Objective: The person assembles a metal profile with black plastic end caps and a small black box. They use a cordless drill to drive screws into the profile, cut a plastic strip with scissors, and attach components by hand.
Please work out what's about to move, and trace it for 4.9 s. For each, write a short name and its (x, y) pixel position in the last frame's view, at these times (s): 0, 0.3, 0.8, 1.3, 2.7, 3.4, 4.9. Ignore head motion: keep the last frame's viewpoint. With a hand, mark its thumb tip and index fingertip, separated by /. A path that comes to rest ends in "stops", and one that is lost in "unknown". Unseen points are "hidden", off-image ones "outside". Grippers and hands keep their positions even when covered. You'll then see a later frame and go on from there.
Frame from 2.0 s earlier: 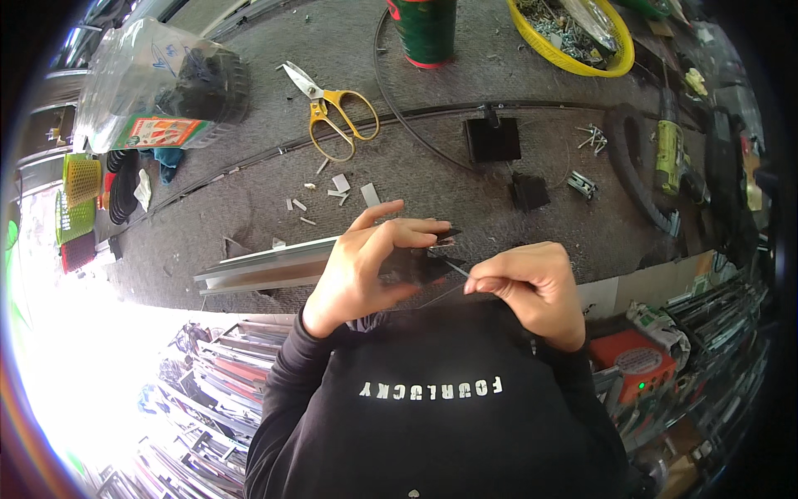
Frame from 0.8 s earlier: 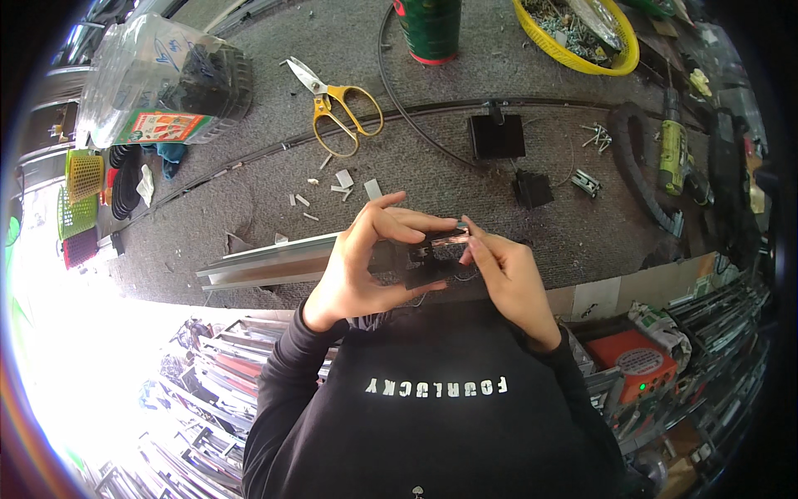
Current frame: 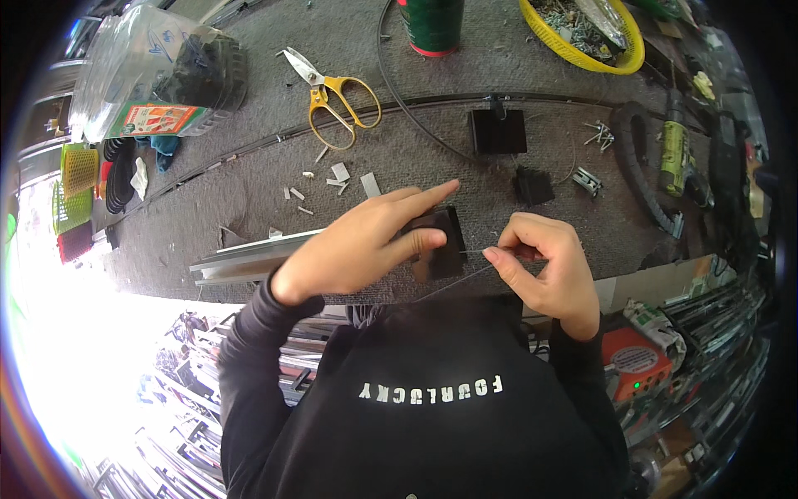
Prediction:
long aluminium profile: (272, 257) (342, 255) (342, 255) (342, 255) (273, 253) (262, 261) (453, 285)
black plastic end cap: (441, 245) (445, 213) (447, 180) (448, 204) (474, 229) (436, 246) (498, 263)
thin wire cord: (459, 279) (453, 268) (455, 272) (448, 269) (434, 279) (419, 288) hidden
small shiny metal insert: hidden hidden hidden (407, 218) (417, 235) hidden hidden
left hand: (444, 237)/(453, 188) (444, 180)/(457, 189) (440, 235)/(438, 154) (430, 243)/(466, 158) (398, 262)/(422, 166) (371, 276)/(378, 228) (458, 318)/(448, 234)
right hand: (487, 255)/(513, 259) (456, 231)/(511, 240) (450, 232)/(512, 236) (460, 213)/(507, 206) (459, 261)/(461, 213) (446, 259)/(437, 223) (538, 300)/(580, 248)

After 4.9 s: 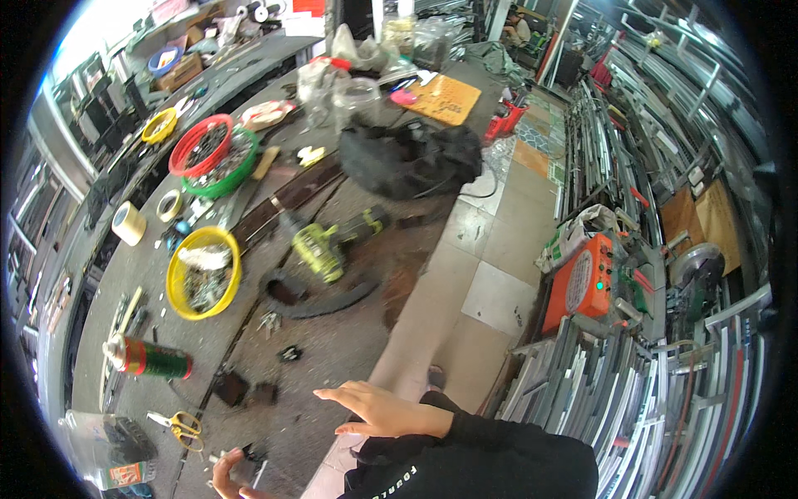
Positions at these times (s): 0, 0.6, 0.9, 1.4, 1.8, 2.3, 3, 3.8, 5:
left hand: (243, 484)/(226, 457) (571, 214)/(565, 216) (556, 144)/(555, 146) (529, 89)/(528, 88) (486, 70)/(485, 70) (449, 63)/(448, 68) (371, 57)/(365, 62) (317, 52)/(314, 55) (314, 62)/(314, 67)
right hand: (340, 433)/(319, 388) (563, 227)/(559, 215) (549, 192)/(543, 182) (544, 128)/(542, 128) (491, 81)/(488, 80) (452, 62)/(450, 66) (406, 67)/(407, 70) (366, 49)/(367, 52) (306, 56)/(300, 58)

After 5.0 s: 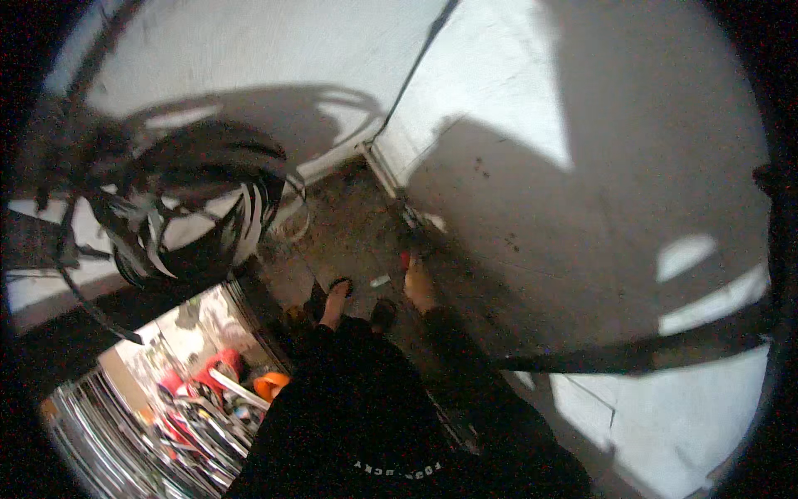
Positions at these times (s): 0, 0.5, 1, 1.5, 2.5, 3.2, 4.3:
left hand: (348, 281)/(351, 278) (374, 285)/(381, 281) (369, 280)/(371, 280) (331, 357)/(327, 352) (296, 359)/(294, 356) (343, 383)/(339, 380) (353, 412)/(355, 411)
right hand: (404, 275)/(410, 257) (411, 274)/(410, 256) (390, 284)/(386, 285) (444, 323)/(446, 312) (431, 332)/(440, 323) (421, 273)/(427, 264) (391, 264)/(399, 256)

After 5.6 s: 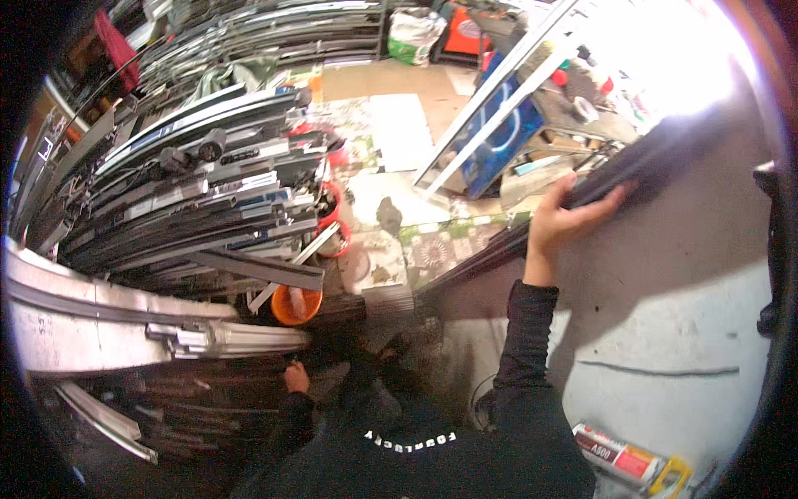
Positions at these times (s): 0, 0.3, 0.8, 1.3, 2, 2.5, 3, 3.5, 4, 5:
left hand: (294, 355)/(296, 373) (327, 334)/(323, 352) (394, 316)/(387, 313) (418, 259)/(408, 251) (436, 197)/(432, 200) (391, 176)/(383, 179) (391, 156)/(386, 161) (348, 99)/(346, 106) (394, 60)/(390, 68) (506, 43)/(503, 47)
right hand: (570, 172)/(626, 181) (573, 186)/(626, 195) (566, 196)/(625, 192) (562, 197)/(610, 201) unknown

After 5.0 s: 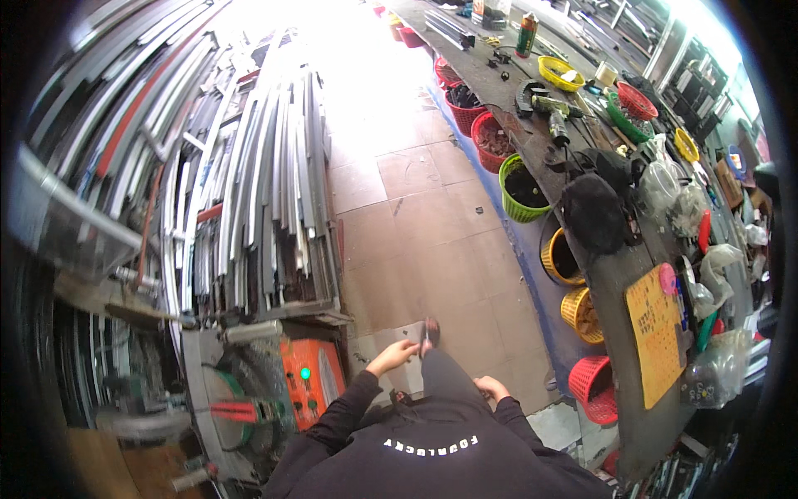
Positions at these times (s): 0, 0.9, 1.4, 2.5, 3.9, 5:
black plastic end cap: (468, 40) (468, 40) (468, 40) (465, 45) (467, 52) (470, 56)
yellow-handled scissors: (491, 40) (491, 40) (499, 48) (471, 53) (482, 52) (473, 65)
left hand: (417, 347)/(415, 347) (377, 199)/(367, 201) (415, 63)/(404, 74) (453, 40)/(460, 35) (455, 44)/(461, 40) (455, 47)/(463, 43)
right hand: (470, 381)/(472, 391) (479, 22)/(475, 31) (491, 55)/(500, 59) (451, 51)/(447, 51) (470, 53)/(467, 56) (459, 64)/(462, 66)

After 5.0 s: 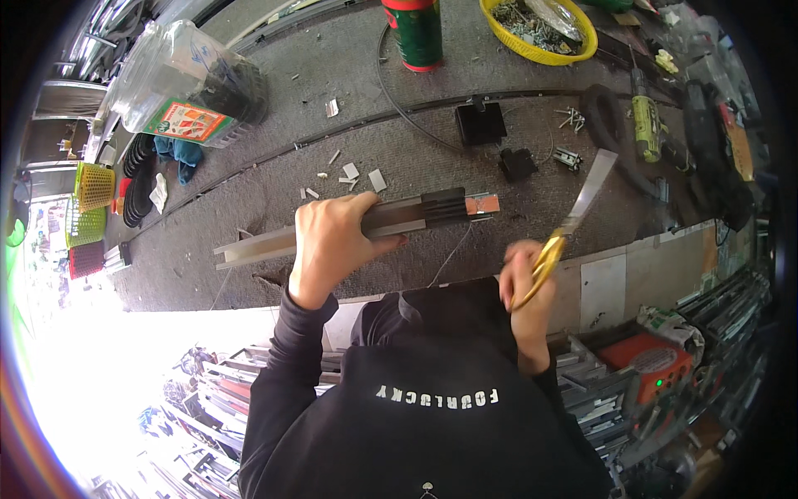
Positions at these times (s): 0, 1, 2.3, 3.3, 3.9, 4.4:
long aluminium profile: (289, 241) (327, 252) (317, 240) (347, 235) stops
black plastic end cap: (444, 207) (482, 233) (470, 212) (455, 216) stops
yellow-handled scissors: (556, 240) (534, 213) (392, 102) (354, 118) stops
green cordless drill: (646, 126) (646, 126) (646, 126) (635, 126) (728, 202) (645, 249)
thin wire cord: (451, 254) (441, 276) (460, 257) stops
small shiny metal insert: (483, 203) hidden hidden (461, 214) stops
small silver screw: hidden hidden hidden hidden (557, 121) (549, 155)
left hand: (402, 241)/(374, 211) (400, 247)/(409, 219) (401, 237)/(400, 207) (565, 118)/(558, 115) (561, 128)/(544, 127) (544, 156)/(555, 155)
right hand: (511, 259)/(506, 250) (505, 246)/(503, 223) (416, 136)/(430, 106) (652, 160)/(652, 110) (717, 232)/(703, 203) (632, 285)/(631, 269)

